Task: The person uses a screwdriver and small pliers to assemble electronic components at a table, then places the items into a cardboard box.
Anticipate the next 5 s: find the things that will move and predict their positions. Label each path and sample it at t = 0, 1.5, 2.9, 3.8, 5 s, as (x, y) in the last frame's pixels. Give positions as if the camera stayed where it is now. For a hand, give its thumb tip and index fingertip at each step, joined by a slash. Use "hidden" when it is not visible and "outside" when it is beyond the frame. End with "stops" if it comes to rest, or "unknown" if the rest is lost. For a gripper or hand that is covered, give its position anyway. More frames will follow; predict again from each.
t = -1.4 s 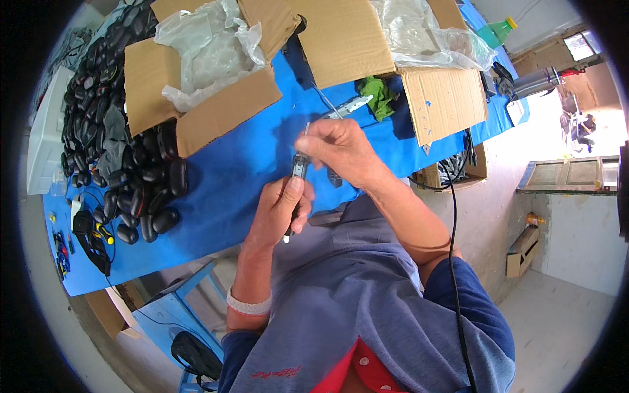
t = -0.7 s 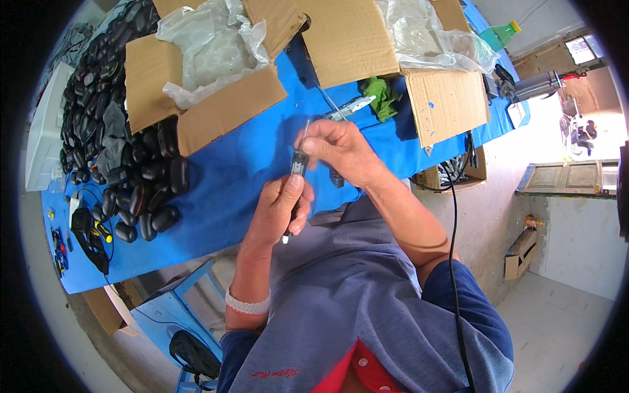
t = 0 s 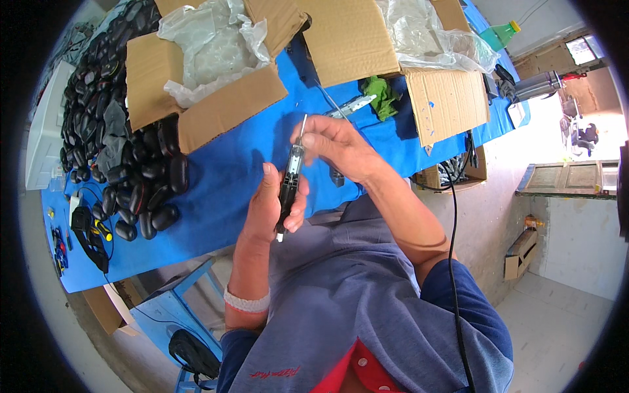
blue-handled screwdriver: (317, 84) (317, 84) (382, 206) (371, 206) (371, 205)
left hand: (260, 161)/(302, 193) (277, 158)/(301, 180) (276, 158)/(304, 180) (281, 160)/(307, 181) unknown
right hand: (304, 139)/(294, 143) (303, 123)/(292, 120) (417, 222)/(418, 209) (402, 222)/(408, 207) (403, 220)/(407, 207)

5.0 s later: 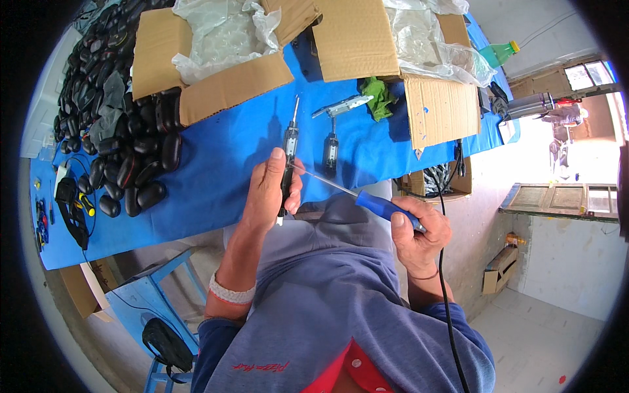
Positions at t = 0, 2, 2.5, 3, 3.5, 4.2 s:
blue-handled screwdriver: (361, 197) (353, 190) (347, 179) (355, 184) (352, 184) (356, 180)
right hand: (392, 214)/(396, 202) (402, 215)/(405, 196) (386, 196)/(395, 184) (401, 203)/(395, 182) (408, 204)/(400, 188) (409, 193)/(406, 184)

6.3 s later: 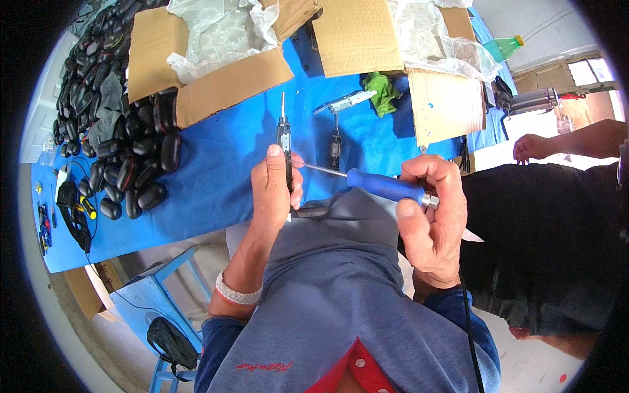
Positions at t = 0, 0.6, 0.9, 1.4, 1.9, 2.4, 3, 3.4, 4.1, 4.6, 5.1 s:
right hand: (398, 196)/(412, 170) (401, 190)/(414, 170) (398, 194)/(409, 174) (402, 194)/(409, 177) (403, 190)/(407, 174) (403, 181)/(408, 165) (402, 183)/(406, 168) (409, 179)/(407, 166) (395, 192)/(402, 171) (404, 185)/(408, 164) (400, 198)/(407, 172)

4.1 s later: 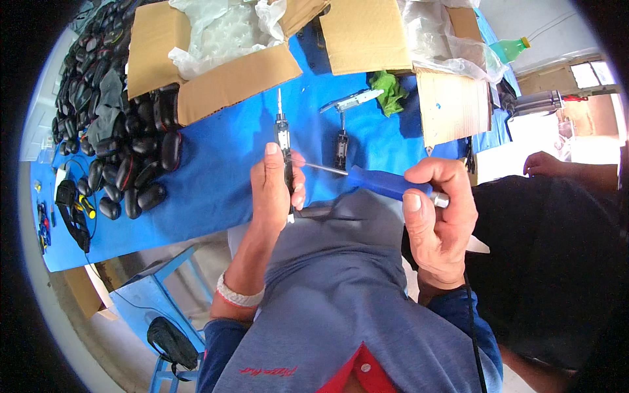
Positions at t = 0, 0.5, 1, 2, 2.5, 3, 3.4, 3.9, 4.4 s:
blue-handled screwdriver: (355, 176) (360, 174) (358, 178) (379, 189) (376, 187) stops
right hand: (406, 194)/(414, 173) (416, 188)/(420, 166) (413, 201)/(419, 174) (436, 200)/(440, 195) (436, 197)/(431, 194) (434, 196)/(429, 193) (432, 200)/(430, 196) (435, 202)/(429, 195) (432, 206)/(426, 187)

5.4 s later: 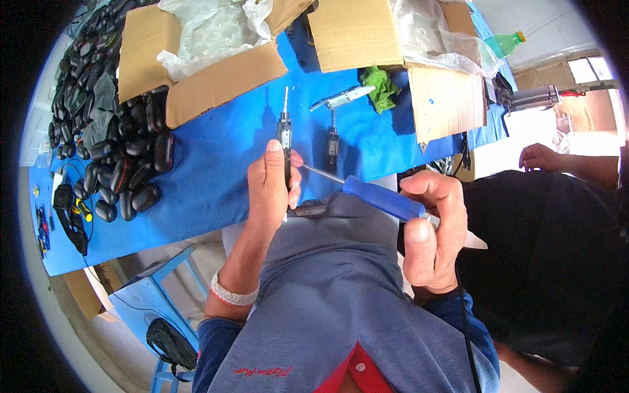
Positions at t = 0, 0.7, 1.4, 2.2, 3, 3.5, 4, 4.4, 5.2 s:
blue-handled screwdriver: (351, 185) (350, 182) (363, 189) (367, 189) (362, 187) (362, 189) (362, 186) stops
right hand: (409, 217)/(408, 184) (396, 209)/(405, 181) (419, 199)/(421, 192) (430, 200)/(421, 192) (424, 198)/(415, 192) (423, 201)/(414, 192) (430, 193)/(416, 188) stops

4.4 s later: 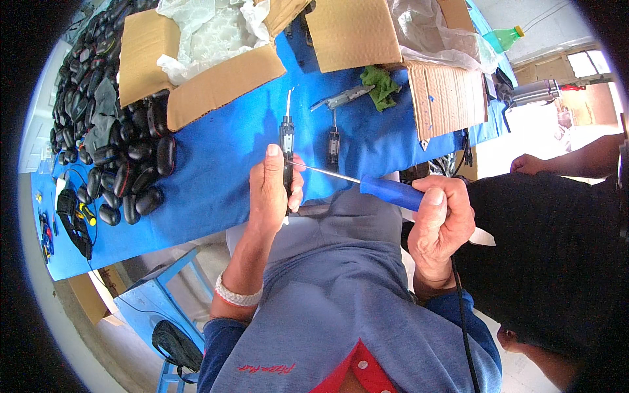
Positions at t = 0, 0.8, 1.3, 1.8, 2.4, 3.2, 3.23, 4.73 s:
blue-handled screwdriver: (367, 185) (364, 181) (359, 184) (353, 185) (360, 178) (355, 178) (357, 176) (357, 172)
right hand: (433, 188)/(419, 184) (431, 188)/(418, 184) (434, 208)/(412, 186) (408, 217)/(407, 191) (405, 201)/(414, 179) (407, 200)/(409, 173) (408, 198)/(410, 171) (410, 188)/(412, 170)

